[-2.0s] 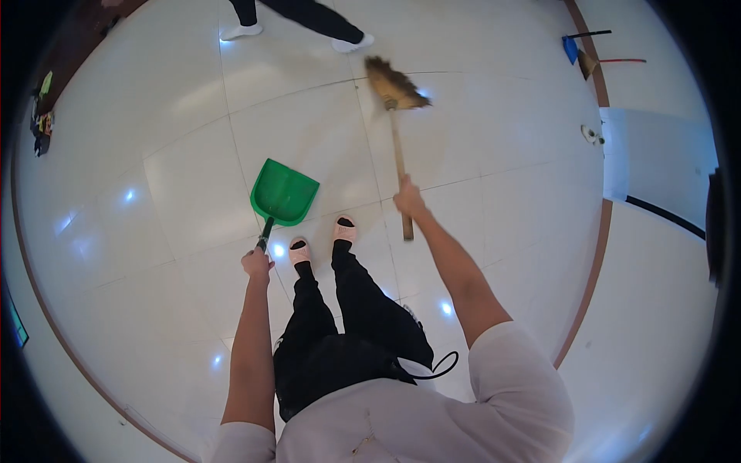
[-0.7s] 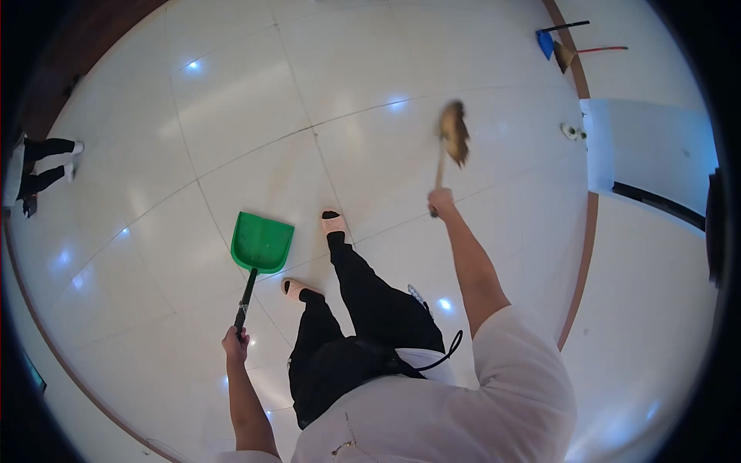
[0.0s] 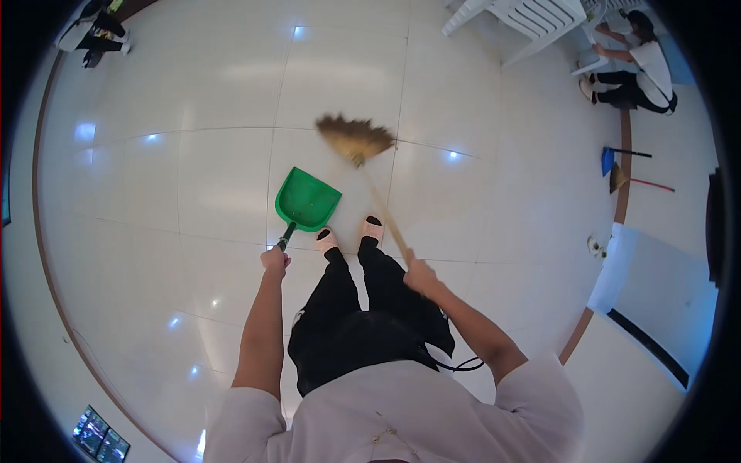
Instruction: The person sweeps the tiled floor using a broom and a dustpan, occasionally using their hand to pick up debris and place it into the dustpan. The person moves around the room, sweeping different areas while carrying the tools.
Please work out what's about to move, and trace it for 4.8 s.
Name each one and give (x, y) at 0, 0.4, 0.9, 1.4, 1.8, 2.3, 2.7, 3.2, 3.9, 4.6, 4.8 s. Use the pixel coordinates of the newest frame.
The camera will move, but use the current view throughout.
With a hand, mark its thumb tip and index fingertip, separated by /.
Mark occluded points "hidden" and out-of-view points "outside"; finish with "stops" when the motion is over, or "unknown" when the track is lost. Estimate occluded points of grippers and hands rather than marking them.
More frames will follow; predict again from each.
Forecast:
green dustpan with long black handle: (306, 203) (278, 222) (303, 206) (354, 177) (368, 156) (351, 164) (354, 164) (351, 158) (318, 182) (278, 230) (283, 223)
straw broom with wooden handle: (365, 174) (340, 222) (531, 230) (541, 233) (538, 147) (528, 81) (521, 83) (470, 124) (426, 126) (322, 224) (335, 214)
left hand: (277, 244)/(281, 248) (265, 252)/(268, 256) (278, 251)/(281, 253) (300, 265)/(309, 264) (311, 264)/(320, 261) (305, 256)/(316, 255) (300, 248)/(311, 248) (312, 221)/(316, 222) (273, 258)/(277, 261) (257, 263)/(258, 265) (260, 284)/(262, 286)
right hand: (413, 267)/(417, 248) (454, 326)/(460, 291) (529, 294)/(529, 292) (526, 229)/(528, 232) (505, 138)/(504, 142) (506, 82)/(505, 85) (523, 139)/(527, 129) (497, 231)/(496, 207) (541, 246)/(533, 219) (455, 274)/(437, 247) (512, 279)/(492, 248)

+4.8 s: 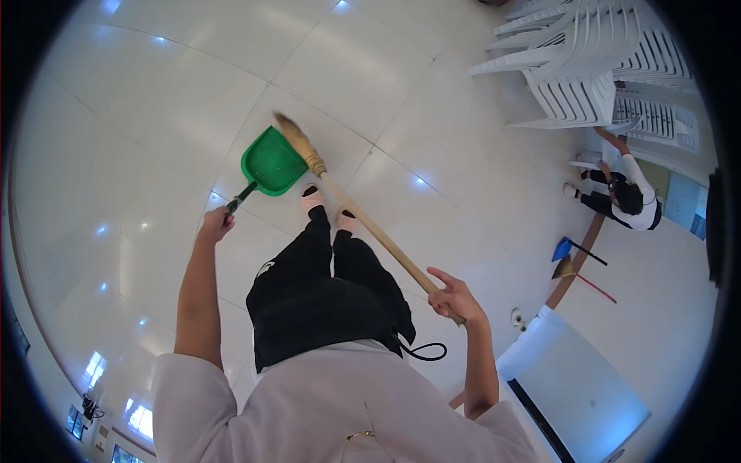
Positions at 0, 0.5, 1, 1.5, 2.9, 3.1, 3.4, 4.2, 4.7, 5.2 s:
green dustpan with long black handle: (273, 164) (264, 192) (256, 208) (243, 208) (247, 207) (251, 207) (253, 216) (251, 217) (245, 219) (247, 225)
straw broom with wooden handle: (325, 181) (427, 212) (380, 201) (244, 241) (211, 149) (210, 126) (197, 195) (176, 179) (137, 165) (123, 170)
left hand: (227, 206)/(228, 209) (218, 275)/(222, 275) (215, 276)/(218, 277) (203, 265)/(203, 267) (208, 274)/(211, 274) (210, 273)/(214, 272) (215, 270)/(217, 269) (210, 269)/(212, 269) (210, 272)/(212, 271) (212, 276)/(215, 273)
right hand: (435, 300)/(431, 270) (443, 281)/(448, 266) (381, 234)/(383, 237) (320, 280)/(319, 270) (282, 154)/(278, 139) (263, 138)/(260, 129) (242, 188)/(239, 181) (216, 163)/(218, 161) (160, 99)/(164, 96) (143, 140)/(145, 140)

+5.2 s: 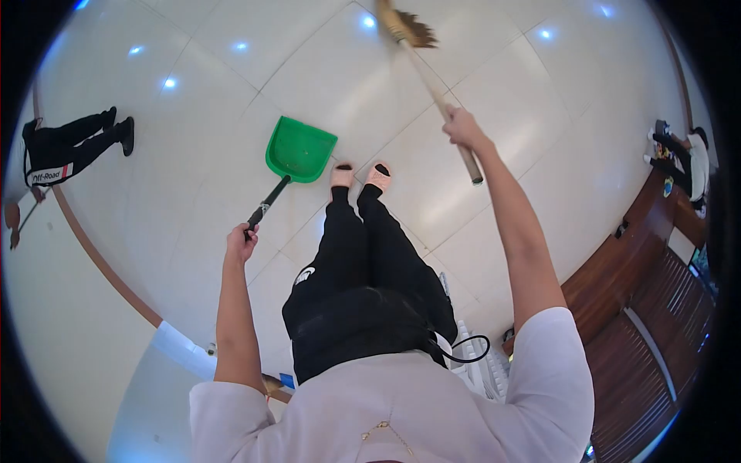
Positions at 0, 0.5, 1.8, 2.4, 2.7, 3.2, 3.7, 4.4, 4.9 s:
green dustpan with long black handle: (299, 153) (298, 154) (308, 155) (306, 153) (308, 154) (308, 154) (308, 154) (308, 154) (301, 176)
straw broom with wooden handle: (408, 49) (295, 152) outside (255, 90) (290, 82) (363, 57) (376, 95) stops
left hand: (247, 220)/(251, 220) (241, 218)/(244, 218) (256, 218)/(265, 221) (253, 185)/(251, 184) (336, 97)/(354, 97) (354, 119)/(355, 121) (318, 115)/(311, 114) (331, 150)/(319, 147) (305, 218)/(297, 211)
right hand: (449, 123)/(446, 115) (473, 248)/(453, 214) (363, 10)/(363, 9) (430, 170)/(428, 148) (435, 238)/(436, 218) (414, 138)/(423, 141) (409, 153)/(414, 152) stops

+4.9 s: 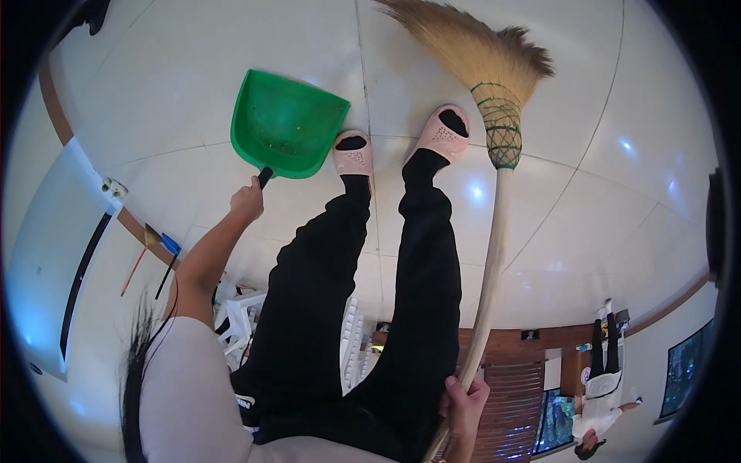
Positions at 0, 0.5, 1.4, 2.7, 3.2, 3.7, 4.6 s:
left hand: (257, 198)/(251, 175) (300, 94)/(289, 76) (344, 80)/(341, 75) (388, 93)/(396, 86) (257, 134)/(247, 121) (384, 83)/(381, 77) (382, 83)/(357, 59)
right hand: (450, 375)/(453, 380) (447, 372)/(450, 379) (448, 374)/(450, 380) (444, 379)/(441, 380) (445, 379)/(444, 380) (446, 380)/(447, 384) (452, 391)/(452, 393)

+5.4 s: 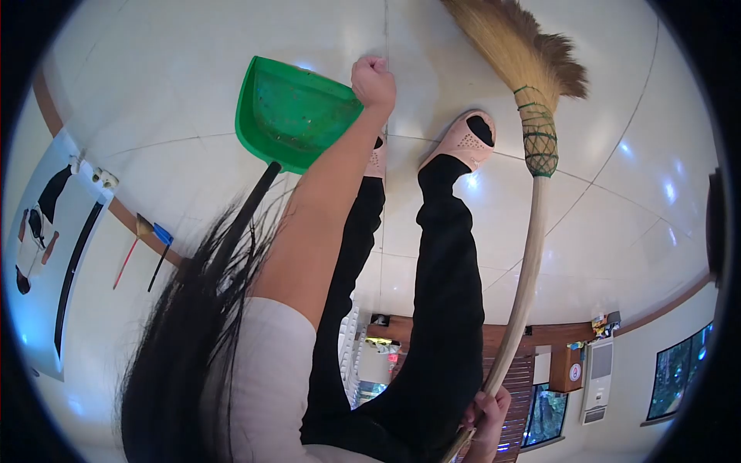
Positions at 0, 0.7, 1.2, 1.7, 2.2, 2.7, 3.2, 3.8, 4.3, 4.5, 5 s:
straw broom with wooden handle: (542, 183) (542, 183) (540, 182) (542, 183) (547, 188) (549, 267) (619, 448) hidden hidden outside (651, 386)
left hand: (381, 61)/(377, 61) (397, 59)/(382, 61) (354, 64)/(347, 69) (285, 135)/(273, 139) (260, 144)/(246, 130) (104, 238)/(120, 220) (115, 447)/(86, 403) (176, 387)/(167, 375) (175, 393)/(167, 386) (177, 384)/(167, 374) (190, 372)/(183, 359)
right hand: (480, 391)/(478, 396) (485, 385)/(483, 394) (485, 383)/(483, 392) (482, 388)/(481, 396) (487, 397)/(485, 408) (478, 446)/(460, 446) outside (685, 290)/(686, 302) (520, 445)/(519, 439) outside (535, 462)/(539, 459)

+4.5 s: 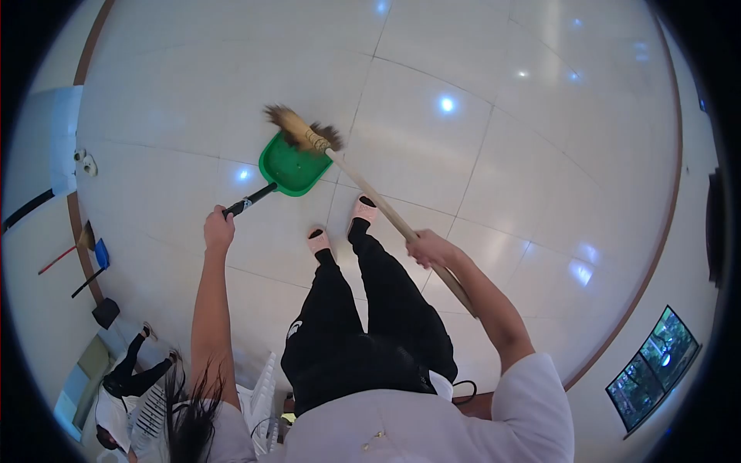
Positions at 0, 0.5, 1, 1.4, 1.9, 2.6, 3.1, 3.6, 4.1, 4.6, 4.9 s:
green dustpan with long black handle: (292, 166) (289, 164) (286, 176) (287, 175) (284, 178) (269, 200) (273, 187) (259, 195) (261, 197) (256, 209) (250, 202)
straw broom with wooden handle: (333, 157) (488, 223) (450, 177) (325, 192) (457, 275) (324, 193) (339, 142) (284, 132) (242, 130) (259, 37) (216, 25)
left hand: (229, 211)/(223, 207) (229, 222)/(226, 216) (229, 215)/(228, 209) (230, 212)/(228, 206) (221, 238)/(219, 231) (219, 261)/(217, 256) (217, 265)/(215, 261) (207, 259)/(205, 256) (206, 264)/(205, 262) (210, 272)/(209, 272) (203, 259)/(201, 258)
right hand: (412, 247)/(412, 247) (466, 331)/(468, 329) (436, 244)/(438, 244) (374, 278)/(374, 273) (432, 359)/(434, 360) (346, 267)/(350, 263) (414, 262)/(416, 257) (341, 200)/(343, 190) (343, 222)/(346, 210) (264, 71)/(265, 69) (233, 52)/(231, 53)

